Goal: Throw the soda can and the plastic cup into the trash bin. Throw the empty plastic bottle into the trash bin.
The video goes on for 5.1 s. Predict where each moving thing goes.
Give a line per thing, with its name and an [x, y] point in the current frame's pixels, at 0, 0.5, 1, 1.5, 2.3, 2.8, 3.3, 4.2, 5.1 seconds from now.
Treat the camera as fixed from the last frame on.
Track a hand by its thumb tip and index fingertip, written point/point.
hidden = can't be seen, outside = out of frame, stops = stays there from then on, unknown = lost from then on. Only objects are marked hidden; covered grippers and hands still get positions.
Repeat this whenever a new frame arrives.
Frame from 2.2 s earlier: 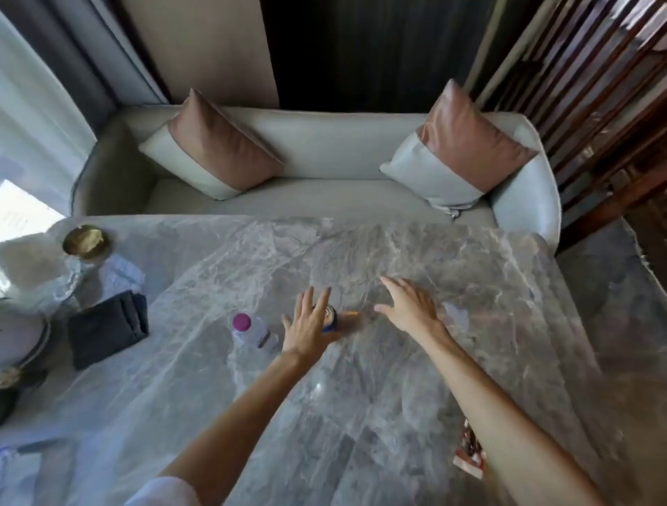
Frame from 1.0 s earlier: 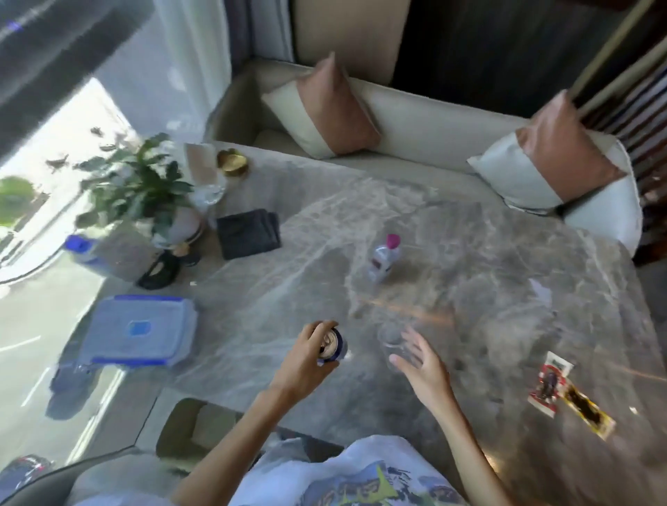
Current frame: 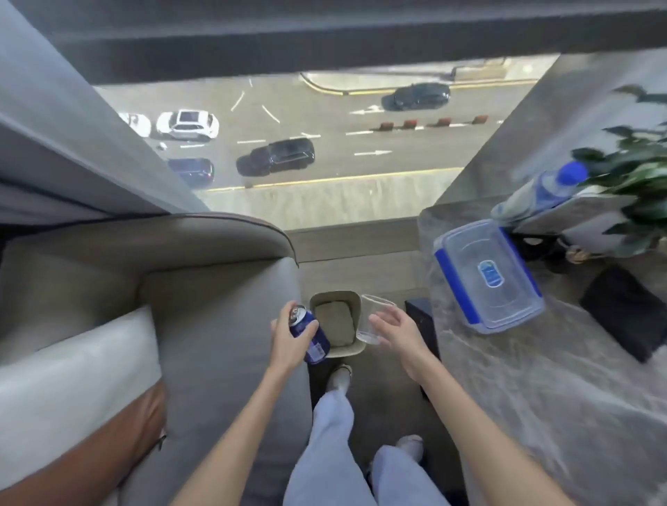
blue soda can: [310, 334] [329, 334] [328, 322] [324, 333] stops
clear plastic cup: [374, 319] [355, 322] [346, 317] hidden hidden hidden hidden hidden hidden
clear bottle with magenta cap: outside outside outside outside outside outside outside outside [342, 339]
left hand: [315, 325]/[299, 302] [335, 316]/[321, 316] [335, 319]/[320, 313] [329, 334]/[330, 311] outside outside outside outside [297, 325]/[296, 332]
right hand: [369, 318]/[378, 307] [348, 322]/[363, 317] [338, 319]/[352, 313] [348, 338]/[367, 315] outside outside outside outside [367, 323]/[369, 320]

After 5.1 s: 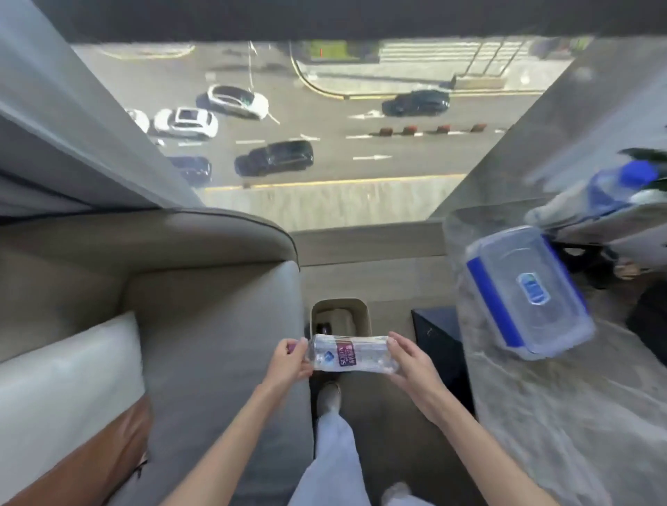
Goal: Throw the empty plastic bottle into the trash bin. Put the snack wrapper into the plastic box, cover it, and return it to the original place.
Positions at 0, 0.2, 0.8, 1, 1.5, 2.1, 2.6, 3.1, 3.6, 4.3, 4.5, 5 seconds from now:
clear bottle with magenta cap: [351, 354] [344, 339] [342, 345] [339, 336] [341, 338] [341, 338] hidden hidden hidden hidden hidden hidden
clear plastic box with blue latches: [529, 294] [529, 294] [529, 294] [529, 294] [529, 294] [529, 294] [529, 294] [529, 294] [529, 294] [512, 293] [521, 320] outside
clear box lid with blue label: [533, 289] [533, 289] [533, 289] [533, 289] [533, 289] [533, 289] [533, 289] [533, 289] [533, 289] [519, 289] [526, 315] outside
left hand: [305, 340]/[305, 349] [303, 318]/[306, 316] [326, 312]/[325, 312] [326, 317]/[325, 317] [322, 324]/[321, 325] [383, 364]/[374, 322] outside outside outside [515, 290]/[508, 293] [519, 302]/[506, 285] outside
right hand: [387, 341]/[387, 336] [370, 323]/[364, 328] [358, 341]/[352, 346] [355, 333]/[355, 340] [348, 340]/[356, 324] [417, 384]/[431, 346] outside outside outside [572, 272]/[566, 275] [586, 320]/[572, 320] outside

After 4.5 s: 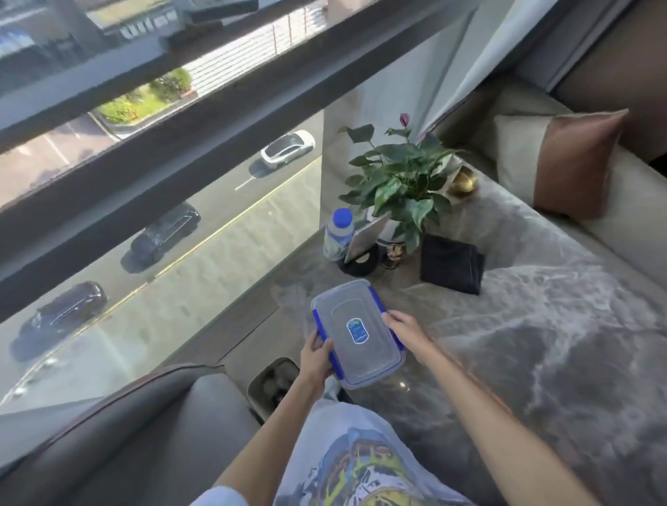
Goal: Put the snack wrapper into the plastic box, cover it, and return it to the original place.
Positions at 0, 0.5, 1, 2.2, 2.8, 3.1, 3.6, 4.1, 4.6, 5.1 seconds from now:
clear plastic box with blue latches: [357, 335] [511, 434] outside outside [554, 498] [551, 498] [555, 500] [550, 498] outside outside
clear box lid with blue label: [357, 331] [515, 430] outside outside outside outside outside outside outside outside
left hand: [335, 340]/[327, 328] [498, 410]/[495, 418] outside outside/[622, 494] [533, 496]/[531, 486] [536, 498]/[528, 480] [538, 495]/[530, 467] [547, 501]/[527, 468] outside outside
right hand: [383, 318]/[382, 317] [553, 459]/[541, 451] outside outside outside outside outside outside outside outside

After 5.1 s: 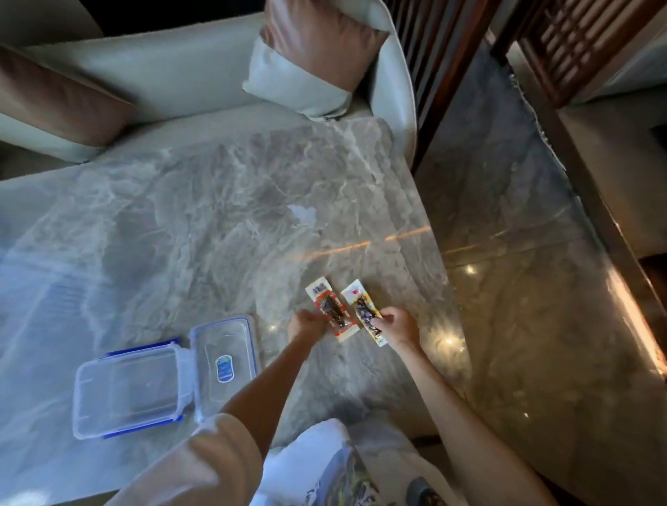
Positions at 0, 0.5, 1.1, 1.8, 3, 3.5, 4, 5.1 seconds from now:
clear box lid with blue label: [224, 368] [224, 368] [224, 368] [224, 368] [224, 368] [224, 368] [222, 369] [192, 294]
red snack packet: [331, 309] [319, 302] [217, 299] hidden hidden hidden hidden hidden
yellow snack packet: [366, 312] [331, 303] [203, 309] [42, 383] [131, 386] [130, 389] stops
left hand: [321, 321]/[325, 328] [321, 301]/[328, 315] [209, 323]/[204, 315] outside/[1, 398] [105, 404]/[97, 384] [111, 411]/[110, 392] [121, 372]/[139, 348] [88, 314]/[77, 302]
right hand: [373, 323]/[376, 321] [340, 307]/[344, 305] [212, 321]/[213, 296] [71, 375]/[82, 355] [157, 398]/[175, 369] [151, 407]/[163, 378] [163, 369]/[165, 370] [202, 325]/[211, 309]

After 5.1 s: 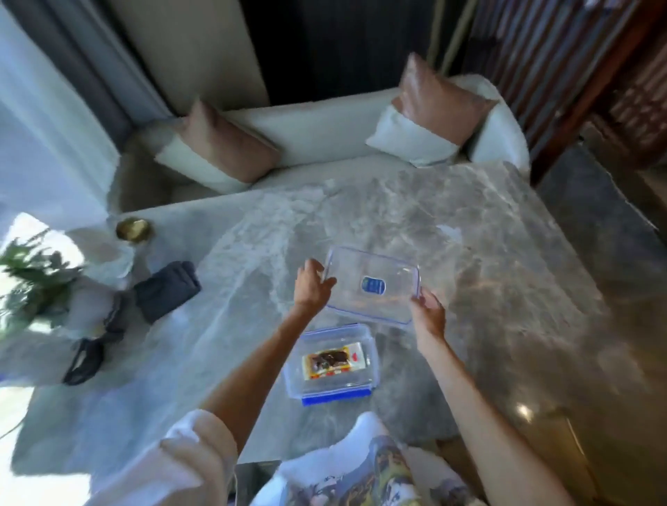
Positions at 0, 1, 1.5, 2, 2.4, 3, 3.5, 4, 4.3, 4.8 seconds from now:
clear box lid with blue label: [373, 286] [330, 359] [330, 360] [333, 363] [332, 363] [330, 359] [327, 360] [325, 361] [325, 361] [320, 352]
left hand: [330, 281]/[318, 273] [283, 372]/[277, 373] [285, 371]/[277, 357] [317, 343]/[308, 320] [321, 341]/[320, 322] [325, 441]/[324, 377] [304, 408]/[327, 373] [315, 403]/[324, 368] [312, 399]/[325, 367] [307, 374]/[285, 348]
right hand: [409, 302]/[411, 291] [366, 354]/[367, 343] [362, 353]/[376, 343] [338, 359]/[384, 350] [337, 356]/[377, 353] [333, 354]/[359, 370] [336, 354]/[366, 369] [343, 405]/[339, 359] [351, 426]/[343, 378] [342, 363]/[333, 348]

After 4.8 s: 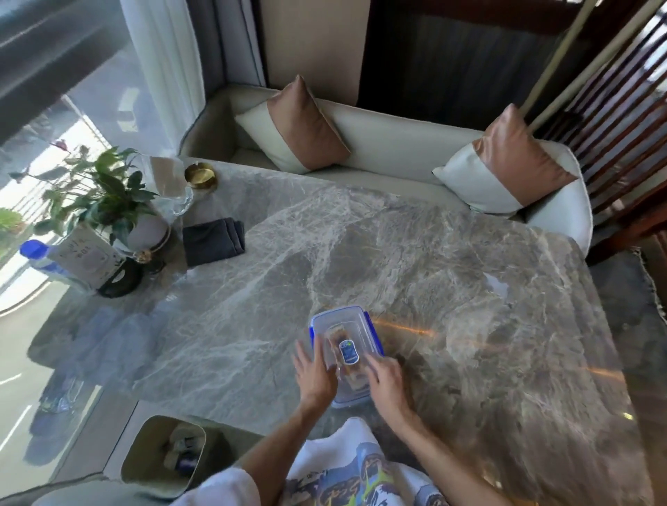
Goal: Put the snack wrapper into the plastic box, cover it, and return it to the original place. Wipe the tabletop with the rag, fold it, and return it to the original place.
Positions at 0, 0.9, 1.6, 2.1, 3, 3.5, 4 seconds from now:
clear plastic box with blue latches: [347, 356] [352, 360] [125, 340] [74, 332] [69, 326] stops
clear box lid with blue label: [348, 352] [353, 356] [119, 338] [68, 330] stops
yellow snack packet: [347, 355] [351, 358] [131, 341] [82, 333] [79, 329] stops
left hand: [330, 368]/[317, 335] [344, 379]/[335, 370] [112, 366]/[94, 375] [59, 352]/[48, 365] [71, 339]/[43, 327] [115, 330]/[102, 316] [217, 294]/[211, 285]
right hand: [369, 370]/[363, 353] [376, 374]/[373, 362] [147, 331]/[164, 312] [94, 323]/[107, 314] [93, 338]/[85, 313] [165, 297]/[168, 285] [286, 285]/[292, 265]

